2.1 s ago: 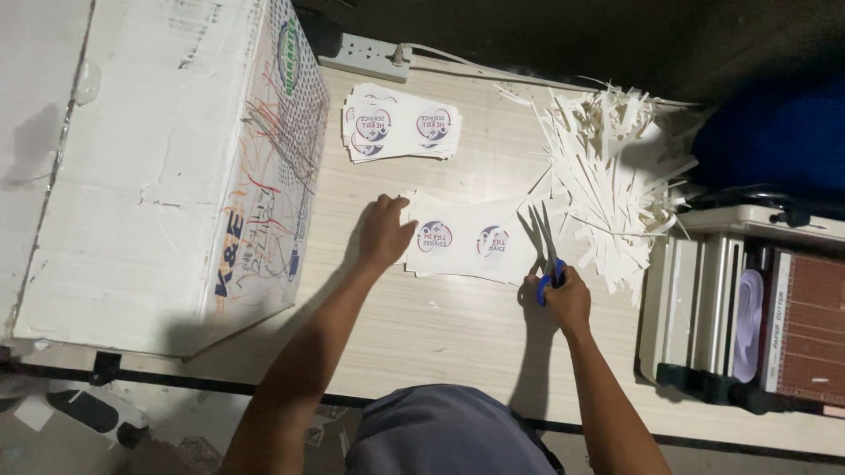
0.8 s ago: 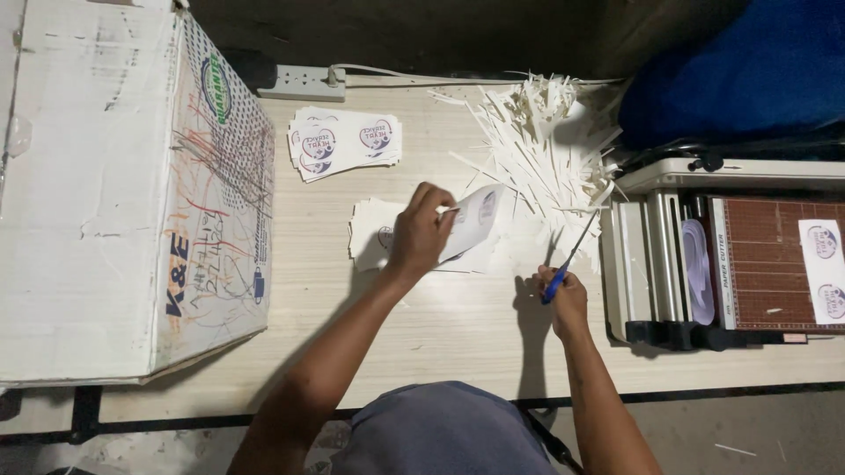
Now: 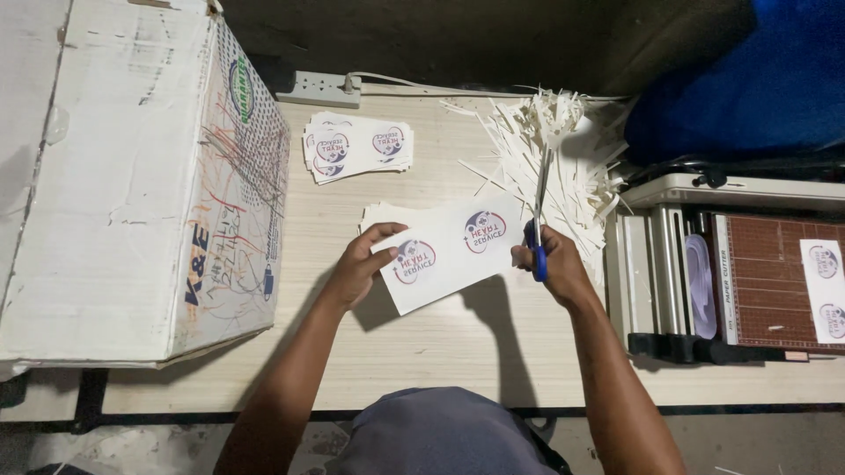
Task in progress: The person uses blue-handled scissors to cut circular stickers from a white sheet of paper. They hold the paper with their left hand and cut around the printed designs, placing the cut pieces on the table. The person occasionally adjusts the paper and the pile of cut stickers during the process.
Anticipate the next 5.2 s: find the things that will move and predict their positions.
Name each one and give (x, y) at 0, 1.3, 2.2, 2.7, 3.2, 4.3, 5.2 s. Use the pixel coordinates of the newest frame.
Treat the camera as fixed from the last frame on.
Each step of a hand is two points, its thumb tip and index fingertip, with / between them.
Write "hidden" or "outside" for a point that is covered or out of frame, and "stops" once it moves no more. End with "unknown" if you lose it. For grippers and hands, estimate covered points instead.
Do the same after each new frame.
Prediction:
blue-handled scissors: (539, 222) (454, 267) (461, 258) (467, 254) (471, 250) (552, 231) (483, 261)
white sheet with two printed logos: (449, 249) (387, 196) (394, 190) (403, 197) (405, 204) (475, 187) (450, 150)
left hand: (397, 251)/(403, 233) (437, 215)/(437, 212) (445, 207)/(443, 205) (449, 218)/(445, 212) (452, 222)/(449, 216) (501, 233)/(498, 221) (436, 206)/(436, 194)
right hand: (514, 247)/(523, 244) (434, 298)/(442, 296) (440, 285)/(447, 292) (444, 280)/(451, 286) (448, 276)/(455, 287) (523, 246)/(519, 255) (460, 287)/(463, 286)

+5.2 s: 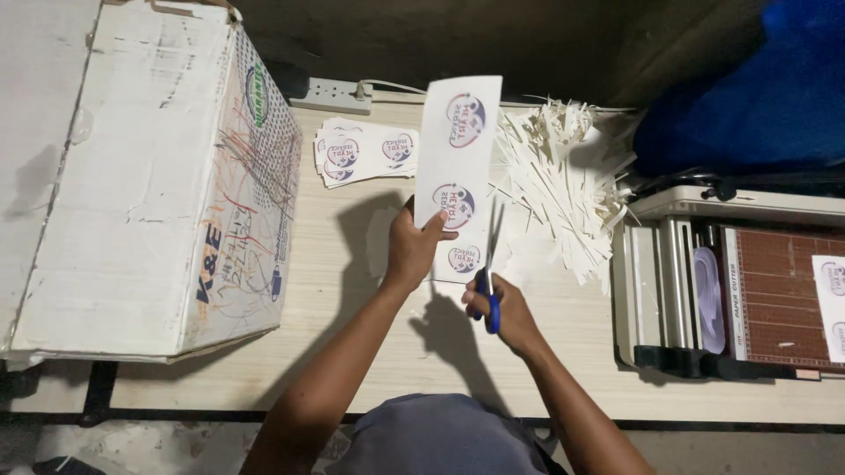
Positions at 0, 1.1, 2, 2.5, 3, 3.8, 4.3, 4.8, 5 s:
blue-handled scissors: (490, 268) (478, 263) (481, 260) (488, 249) (496, 240) (507, 226) (508, 224) (521, 219) (521, 219)
white sheet with two printed logos: (458, 158) (458, 154) (464, 159) (469, 168) (474, 181) (481, 190) (481, 195) (488, 208) (490, 209)
left hand: (444, 213)/(444, 201) (447, 210)/(447, 198) (450, 212)/(451, 203) (456, 221)/(455, 208) (460, 234)/(459, 226) (466, 243)/(461, 231) (465, 246)/(463, 238) (474, 258)/(469, 246) (474, 257)/(470, 244)
right hand: (466, 293)/(469, 292) (454, 290)/(460, 294) (458, 285)/(465, 293) (464, 273)/(470, 282) (469, 265)/(473, 273) (478, 250)/(479, 257) (477, 247)/(479, 254) (490, 237)/(486, 239) (490, 237)/(489, 243)

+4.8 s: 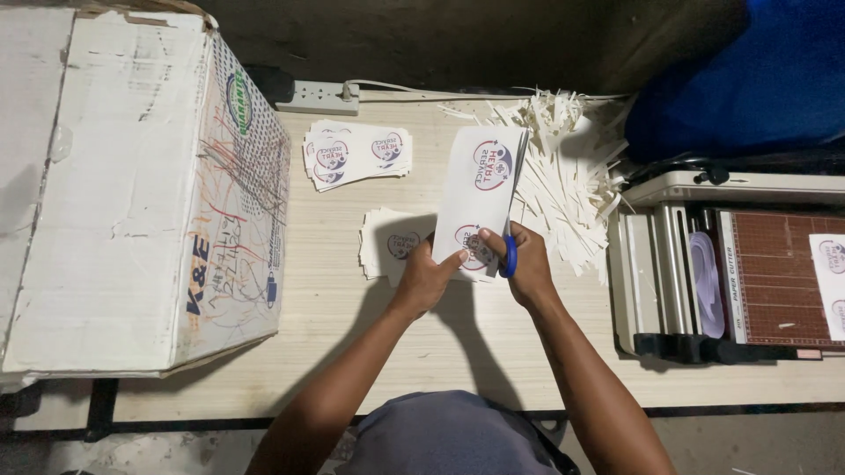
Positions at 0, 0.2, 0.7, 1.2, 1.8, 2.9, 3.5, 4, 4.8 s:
blue-handled scissors: (512, 211) (512, 212) (590, 185) (538, 218) (460, 271) (460, 263) (474, 249) (490, 237) (529, 220)
white sheet with two printed logos: (479, 202) (481, 202) (488, 234) (440, 211) (385, 196) (388, 198) (408, 207) (423, 212) (471, 192)
left hand: (466, 253)/(462, 241) (466, 252)/(463, 239) (450, 272)/(441, 236) (444, 258)/(444, 236) (432, 216)/(430, 211) (438, 212)/(436, 207) (453, 225)/(450, 222) (468, 234)/(468, 234) (455, 236)/(456, 228)
right hand: (481, 231)/(478, 233) (482, 231)/(482, 237) (545, 211)/(550, 207) (497, 238)/(499, 241) (438, 303)/(444, 300) (438, 294)/(447, 301) (448, 277)/(456, 284) (463, 264)/(467, 274) (493, 246)/(500, 245)

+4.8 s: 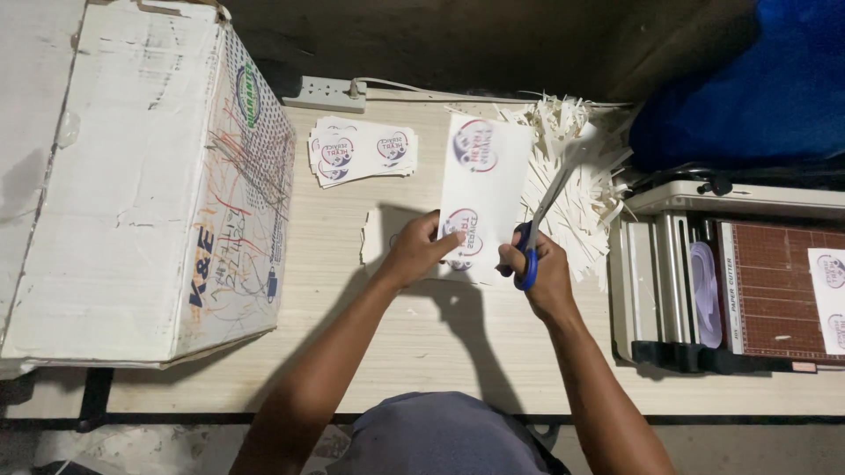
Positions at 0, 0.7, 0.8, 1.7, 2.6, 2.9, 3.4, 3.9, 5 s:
blue-handled scissors: (537, 224) (471, 272) (472, 267) (478, 259) (488, 250) (498, 242) (499, 239) (509, 229) (547, 234)
white sheet with two printed logos: (481, 194) (450, 146) (457, 149) (474, 156) (481, 170) (487, 186) (486, 189) (491, 200) (499, 208)
left hand: (463, 237)/(463, 229) (450, 209)/(451, 202) (452, 210)/(455, 202) (462, 218)/(462, 210) (470, 232)/(468, 228) (475, 246)/(475, 244) (475, 250)/(477, 245) (480, 256)/(482, 250) (501, 260)/(503, 252)
right hand: (501, 249)/(508, 248) (449, 302)/(455, 302) (449, 297)/(456, 298) (454, 287)/(462, 298) (462, 276)/(469, 288) (470, 267)/(472, 274) (471, 265)/(474, 275) (477, 254)/(479, 264) (507, 258)/(513, 263)

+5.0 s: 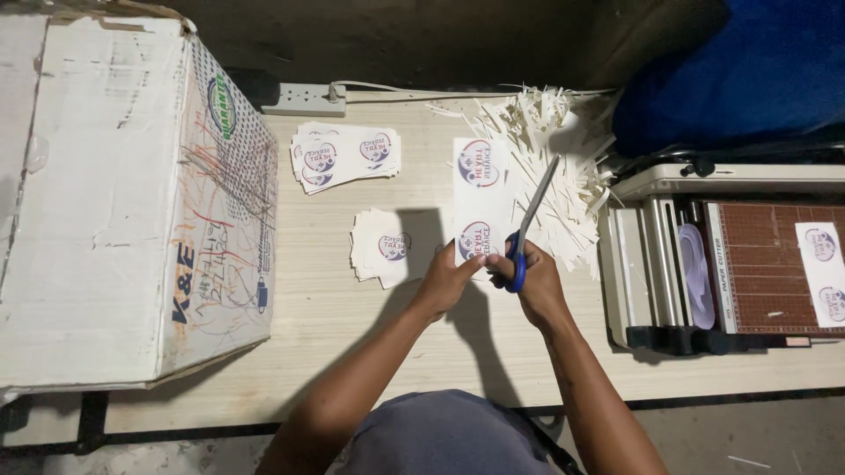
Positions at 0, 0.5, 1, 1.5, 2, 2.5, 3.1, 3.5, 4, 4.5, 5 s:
blue-handled scissors: (528, 227) (520, 237) (509, 254) (502, 258) (504, 260) (503, 258) (503, 258) (501, 258) (503, 258) (547, 257) (534, 229)
white sheet with two printed logos: (479, 203) (441, 255) (373, 218) (333, 156) (341, 141) stops
white sheet with two printed logos: (421, 248) (421, 248) (421, 248) (421, 248) (421, 248) (421, 248) (421, 248) (421, 248) (429, 246) (470, 215) (442, 225)
left hand: (484, 256)/(486, 247) (414, 247)/(413, 247) (358, 235)/(360, 231) (330, 178)/(327, 174) (388, 242)/(370, 222) (392, 249)/(362, 218) (393, 248)/(369, 219) (393, 248)/(371, 218) (400, 239)/(388, 234) (442, 209)/(437, 200) (356, 219)/(390, 206)
right hand: (490, 253)/(497, 258) (493, 269)/(498, 273) (492, 275)/(508, 284) (489, 282)/(507, 290) (490, 281)/(511, 289) (491, 280)/(511, 288) (495, 281)/(511, 286) (491, 281)/(511, 286) (492, 280)/(513, 287) (523, 264)/(522, 273) (501, 251)/(506, 257)

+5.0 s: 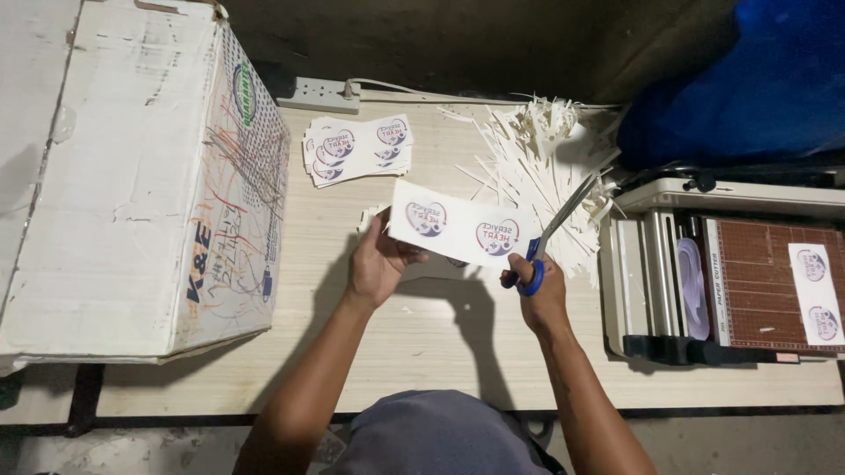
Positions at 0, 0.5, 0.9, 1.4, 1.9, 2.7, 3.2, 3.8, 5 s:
blue-handled scissors: (547, 236) (486, 238) (455, 277) (460, 269) (460, 266) (467, 255) (477, 253) (515, 241) (458, 267)
white sheet with two printed logos: (459, 227) (399, 229) (374, 209) (379, 207) (381, 203) (393, 208) (408, 207) (425, 203) (430, 140)
left hand: (375, 217)/(408, 205) (448, 248)/(446, 239) (430, 216)/(430, 208) (436, 216)/(433, 211) (436, 215)/(436, 209) (446, 223)/(446, 217) (458, 225)/(458, 220) (464, 242)/(461, 232) (435, 209)/(429, 196)
right hand: (513, 256)/(517, 262) (458, 263)/(461, 263) (433, 306)/(440, 304) (437, 298)/(443, 299) (436, 297)/(444, 299) (441, 283)/(449, 291) (452, 279)/(459, 288) (487, 258)/(485, 267) (437, 297)/(443, 300)

